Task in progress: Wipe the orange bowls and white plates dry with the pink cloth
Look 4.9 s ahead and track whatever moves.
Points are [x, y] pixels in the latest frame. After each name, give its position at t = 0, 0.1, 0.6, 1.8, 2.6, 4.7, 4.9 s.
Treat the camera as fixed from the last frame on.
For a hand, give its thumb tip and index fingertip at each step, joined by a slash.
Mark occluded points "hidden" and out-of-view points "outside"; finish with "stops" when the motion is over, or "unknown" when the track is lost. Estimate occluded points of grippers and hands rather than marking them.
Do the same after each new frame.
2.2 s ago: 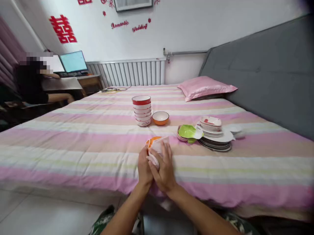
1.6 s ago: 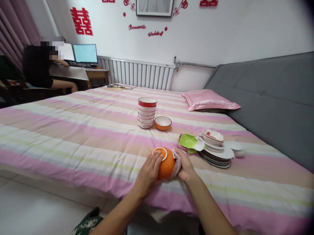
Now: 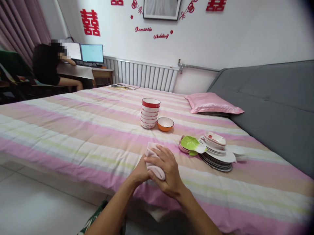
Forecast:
orange bowl with white interior: [155, 163] [155, 163] [165, 164] [173, 167] [155, 149] [159, 162] [165, 151]
pink cloth: [155, 161] [155, 162] [174, 150] hidden [163, 155] [176, 164] [179, 159]
left hand: [162, 169]/[161, 158] [161, 168]/[161, 157] [168, 182]/[169, 182] [179, 187]/[173, 192] [147, 145]/[162, 143] [146, 141]/[161, 144] [154, 152]/[161, 149]
right hand: [150, 171]/[145, 157] [149, 173]/[143, 158] [171, 141]/[166, 139] unknown

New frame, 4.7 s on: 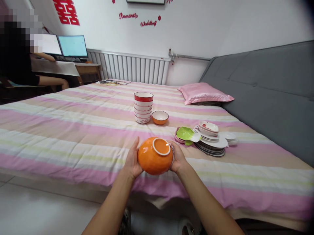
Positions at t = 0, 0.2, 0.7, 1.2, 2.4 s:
orange bowl with white interior: [155, 156] [160, 145] [156, 144] [161, 154] hidden
pink cloth: [173, 155] [175, 151] [174, 145] [173, 138] [154, 151]
left hand: [140, 137]/[156, 139] [149, 147]/[156, 143] [166, 160]/[160, 144] [166, 175]/[166, 159] [166, 159]/[164, 151]
right hand: [166, 141]/[166, 142] [168, 139]/[165, 140] [170, 136]/[165, 137] [169, 134]/[165, 132] [146, 154]/[145, 145]

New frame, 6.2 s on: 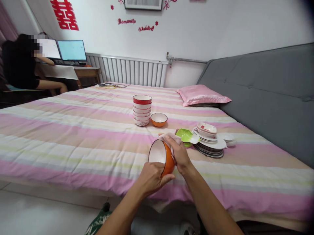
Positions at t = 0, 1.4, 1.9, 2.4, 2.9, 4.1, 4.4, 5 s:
orange bowl with white interior: [161, 157] [152, 149] [153, 149] [157, 149] [150, 150] [155, 147] [155, 148] [154, 152]
pink cloth: [172, 140] [173, 151] [158, 158] [162, 157] [154, 163] [153, 170] [150, 176] [153, 170]
left hand: [175, 175]/[166, 177] [150, 146]/[148, 142] [150, 146]/[152, 146] [155, 148]/[150, 146] unknown
right hand: [165, 135]/[159, 136] [167, 143]/[165, 139] [151, 163]/[151, 148] [154, 165]/[148, 165] [151, 168]/[147, 157] [153, 168]/[146, 164] [151, 175]/[143, 159] [154, 172]/[147, 162]

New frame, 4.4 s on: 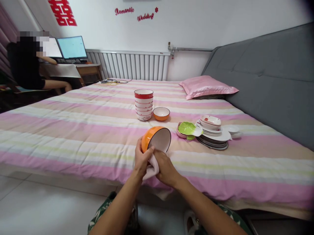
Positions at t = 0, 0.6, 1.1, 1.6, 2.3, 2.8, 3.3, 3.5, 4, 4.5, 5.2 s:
orange bowl with white interior: [156, 141] [155, 145] [159, 146] [160, 143] [157, 146] [153, 146] [163, 154] [162, 156] [162, 157] [163, 160] [163, 160]
pink cloth: [152, 166] [155, 161] [155, 162] [161, 159] [156, 160] [165, 148] [180, 138] [171, 147] [166, 151] [166, 149] [165, 152]
left hand: [154, 145]/[149, 136] [154, 143]/[149, 141] [158, 142]/[154, 141] [153, 140]/[154, 140] [161, 147]/[151, 139] [153, 143]/[148, 141] [158, 146]/[158, 145] [158, 147]/[158, 145] [156, 148]/[157, 145] [161, 153]/[161, 145] [160, 152]/[161, 147]
right hand: [153, 166]/[145, 151] [156, 163]/[149, 154] [156, 165]/[149, 149] [160, 161]/[155, 154] [159, 170]/[151, 152] [164, 150]/[161, 147] [173, 142]/[172, 138] [175, 165]/[164, 137] [186, 135]/[166, 139] [161, 151]/[164, 136] [164, 157]/[163, 140]

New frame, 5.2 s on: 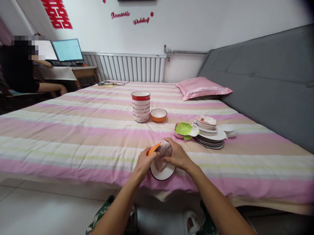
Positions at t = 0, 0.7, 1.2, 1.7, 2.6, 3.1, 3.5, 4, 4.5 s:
orange bowl with white interior: [161, 161] [159, 155] [155, 151] [155, 144] [158, 158] [154, 156] [152, 151] [146, 152] [146, 148]
pink cloth: [163, 153] [166, 144] [162, 147] [161, 146] [160, 151] [162, 143] [156, 145] [150, 149] [152, 154]
left hand: [158, 153]/[158, 148] [157, 153]/[157, 143] [149, 149]/[148, 138] [152, 148]/[143, 135] [157, 162]/[157, 141] [149, 157]/[150, 140] [145, 147]/[148, 145] [141, 147]/[144, 143] [142, 143]/[143, 141]
right hand: [162, 158]/[161, 141] [167, 147]/[159, 139] [162, 143]/[160, 142] [155, 144]/[153, 145] [168, 147]/[153, 141] [163, 146]/[154, 138] [156, 146]/[161, 132] [149, 163]/[144, 149] [141, 173]/[137, 165]

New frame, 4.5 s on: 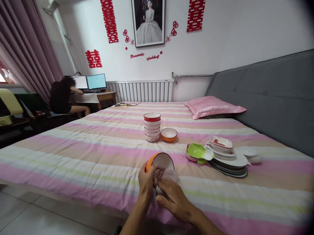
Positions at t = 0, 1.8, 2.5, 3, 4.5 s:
orange bowl with white interior: [160, 170] [168, 167] [163, 167] [165, 162] [166, 165]
pink cloth: [166, 178] [167, 175] [165, 178] [168, 170] [164, 171]
left hand: [156, 164]/[156, 162] [164, 161]/[164, 162] [156, 159]/[156, 166] unknown
right hand: [157, 198]/[151, 189] [162, 193]/[162, 162] [159, 201]/[153, 177] [167, 179]/[161, 176] [167, 179]/[159, 171]

